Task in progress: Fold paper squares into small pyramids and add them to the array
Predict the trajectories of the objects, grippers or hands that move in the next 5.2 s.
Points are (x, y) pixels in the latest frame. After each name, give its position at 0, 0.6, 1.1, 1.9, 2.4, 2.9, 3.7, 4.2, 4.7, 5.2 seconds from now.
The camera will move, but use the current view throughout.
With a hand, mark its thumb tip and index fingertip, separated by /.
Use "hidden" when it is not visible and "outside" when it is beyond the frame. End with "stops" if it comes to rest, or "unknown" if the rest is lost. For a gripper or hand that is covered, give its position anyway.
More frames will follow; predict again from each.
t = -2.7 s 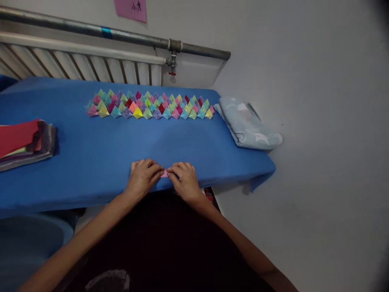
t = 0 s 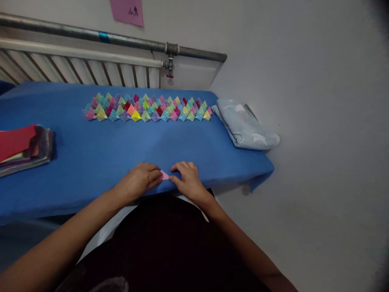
small pink folded paper: (164, 176) (164, 173) (161, 165) (165, 169) (162, 175) (166, 174) (163, 175) (164, 174) (161, 176) (164, 179)
left hand: (163, 178)/(161, 180) (161, 173)/(162, 176) (158, 165)/(160, 168) (165, 168)/(165, 165) (166, 179)/(161, 167) (169, 182)/(162, 186) (167, 178)/(161, 183) (167, 176)/(161, 181) (164, 173)/(159, 177) (166, 175)/(162, 180)
right hand: (171, 174)/(170, 172) (174, 170)/(173, 169) (169, 168)/(169, 167) (172, 169)/(165, 168) (163, 172)/(163, 175) (168, 169)/(170, 174) (166, 174)/(168, 179) (167, 175)/(170, 183) (166, 176)/(167, 180) (166, 172)/(165, 177)

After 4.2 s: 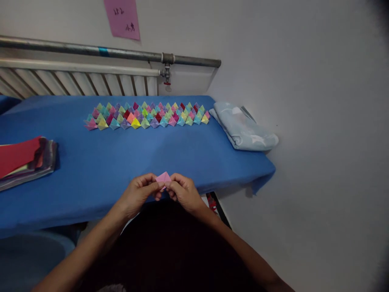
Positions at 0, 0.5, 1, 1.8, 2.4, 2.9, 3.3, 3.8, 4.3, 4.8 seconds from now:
left hand: (166, 183)/(160, 188) (163, 180)/(159, 183) (166, 182)/(162, 187) (153, 179)/(154, 180) (155, 187)/(156, 185) (156, 183)/(156, 183) (157, 179)/(154, 183) (156, 178)/(153, 182) (156, 178)/(151, 182) (154, 182)/(145, 182)
right hand: (166, 181)/(170, 189) (165, 182)/(167, 186) (166, 178)/(164, 183) (164, 189)/(159, 186) (161, 185)/(159, 185) (162, 183)/(162, 186) (164, 180)/(163, 184) (165, 178)/(165, 183) (161, 178)/(165, 182) (161, 180)/(166, 178)

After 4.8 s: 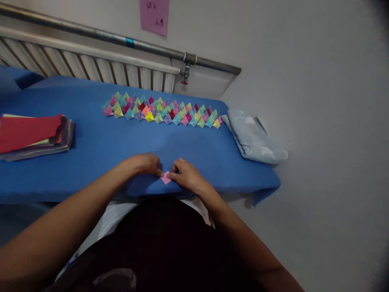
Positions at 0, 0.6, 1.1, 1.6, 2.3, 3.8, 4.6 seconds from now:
small pink folded paper: (166, 177) (167, 178) (168, 178) (167, 177) (164, 178) (172, 171) (170, 174)
left hand: (162, 175)/(153, 173) (166, 174)/(167, 176) (156, 182)/(169, 175) (153, 182)/(164, 176) (164, 173)/(165, 174) (170, 172)/(170, 173) (167, 178)/(170, 177)
right hand: (168, 173)/(174, 173) (172, 174)/(175, 172) (171, 174)/(175, 173) (172, 174)/(175, 174) (177, 174)/(177, 173) (174, 172)/(171, 175) (173, 178)/(171, 177)

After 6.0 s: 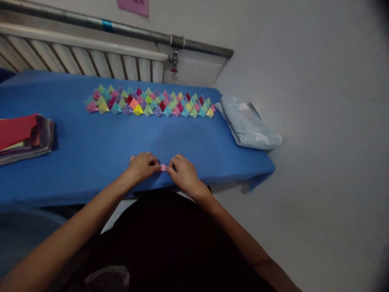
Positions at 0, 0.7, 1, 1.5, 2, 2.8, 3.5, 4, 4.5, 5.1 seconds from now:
left hand: (160, 164)/(154, 169) (159, 171)/(166, 168) (161, 176)/(167, 168) (157, 182)/(161, 170) (155, 180)/(160, 171) (154, 179)/(159, 172) (153, 176)/(157, 168) (160, 166)/(160, 167) (161, 169)/(161, 168) (160, 162)/(161, 162)
right hand: (168, 164)/(170, 170) (169, 166)/(170, 169) (169, 167)/(170, 169) (164, 165)/(161, 166) (161, 168)/(161, 167) (165, 168)/(165, 168) (166, 168)/(165, 170) (168, 170)/(162, 173) (164, 167)/(161, 169) (171, 161)/(170, 163)

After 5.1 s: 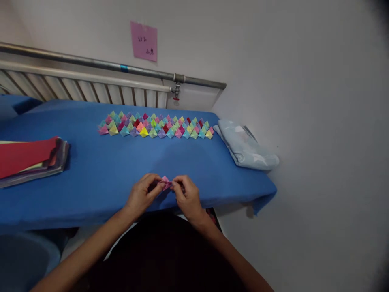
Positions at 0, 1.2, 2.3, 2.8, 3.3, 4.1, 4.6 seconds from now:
small pink folded paper: (165, 183) (157, 140) (158, 148) stops
left hand: (163, 183)/(164, 182) (154, 137)/(154, 140) (156, 143)/(158, 142) (158, 142)/(158, 141) (158, 145)/(157, 149) (159, 144)/(158, 148) (158, 144)/(156, 146)
right hand: (174, 182)/(172, 184) (163, 141)/(162, 142) (161, 145)/(159, 147) (161, 144)/(158, 146) (158, 148)/(158, 149) (159, 148)/(158, 149) (157, 143)/(160, 144)

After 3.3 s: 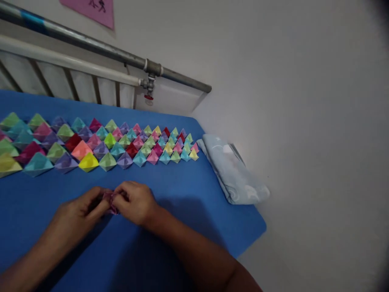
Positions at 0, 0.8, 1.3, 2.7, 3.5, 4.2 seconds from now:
left hand: (112, 198)/(110, 201) (113, 197)/(113, 200) (110, 198)/(107, 199) (106, 192)/(112, 188) (105, 197)/(111, 191) (109, 194)/(115, 194)
right hand: (113, 197)/(113, 199) (116, 194)/(114, 198) (110, 194)/(117, 191) (116, 195)/(116, 186) (122, 193)/(110, 191) (120, 193)/(114, 198)

